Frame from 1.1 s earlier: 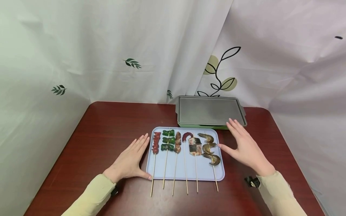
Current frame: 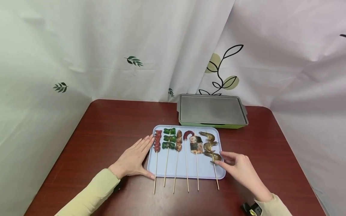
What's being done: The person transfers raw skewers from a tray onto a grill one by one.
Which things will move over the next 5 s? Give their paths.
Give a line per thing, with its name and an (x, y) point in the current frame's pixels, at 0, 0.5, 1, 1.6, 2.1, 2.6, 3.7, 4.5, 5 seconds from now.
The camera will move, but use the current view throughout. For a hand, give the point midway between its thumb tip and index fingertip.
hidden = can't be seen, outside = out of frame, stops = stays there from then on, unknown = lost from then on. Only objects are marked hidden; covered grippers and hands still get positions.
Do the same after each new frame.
shrimp skewer: (212, 154) (212, 154) (212, 155) (213, 153) (214, 153) (217, 153) (237, 114) stops
right hand: (217, 159) (216, 171) (214, 174) (216, 172) (218, 171) (223, 171) (242, 129) (240, 126) (243, 125)

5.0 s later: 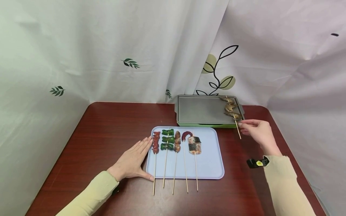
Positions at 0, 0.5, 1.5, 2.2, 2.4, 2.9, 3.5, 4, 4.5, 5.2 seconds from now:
fish chunk skewer: (195, 150) (195, 150) (195, 150) (195, 150) (195, 150) (195, 150) (197, 150) (197, 149) (197, 150) (203, 141)
right hand: (240, 124) (238, 126) (208, 152) (195, 168) (195, 170) (195, 171) (197, 169) (199, 169) (202, 171) (210, 163)

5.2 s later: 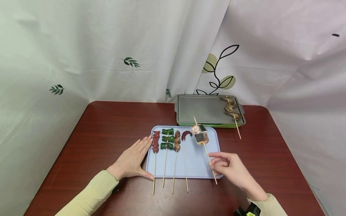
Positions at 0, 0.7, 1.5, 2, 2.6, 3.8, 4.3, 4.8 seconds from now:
fish chunk skewer: (203, 140) (219, 112) (220, 107) stops
right hand: (210, 163) (223, 133) (222, 121) (221, 123) (223, 122) (216, 123) (204, 137) (194, 148)

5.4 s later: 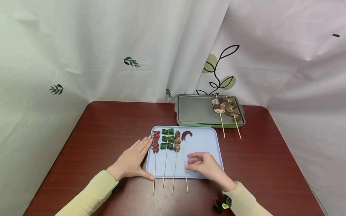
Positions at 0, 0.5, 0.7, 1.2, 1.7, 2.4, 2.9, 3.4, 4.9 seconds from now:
octopus tentacle skewer: (185, 157) (185, 157) (185, 157) (184, 157) (185, 156) (189, 155) (191, 153) (193, 147) (213, 109)
right hand: (184, 163) (183, 169) (182, 170) (182, 171) (184, 168) (189, 167) (191, 167) (195, 163) (214, 119)

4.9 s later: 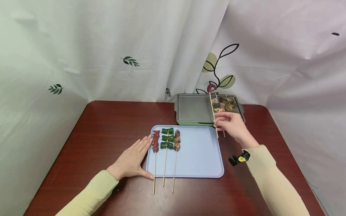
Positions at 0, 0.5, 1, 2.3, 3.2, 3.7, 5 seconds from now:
right hand: (214, 119) (214, 121) (212, 123) (211, 116) (195, 138) (182, 155) (175, 167)

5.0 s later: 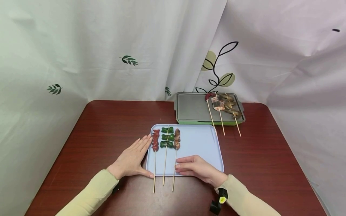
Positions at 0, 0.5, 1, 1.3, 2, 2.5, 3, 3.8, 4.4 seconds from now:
brown meat skewer: (177, 146) (179, 145) (180, 145) (181, 145) (182, 141) (184, 135) (192, 121) (205, 98) (203, 106)
right hand: (175, 166) (179, 165) (182, 166) (183, 166) (185, 165) (188, 160) (195, 146) (206, 119) (205, 121)

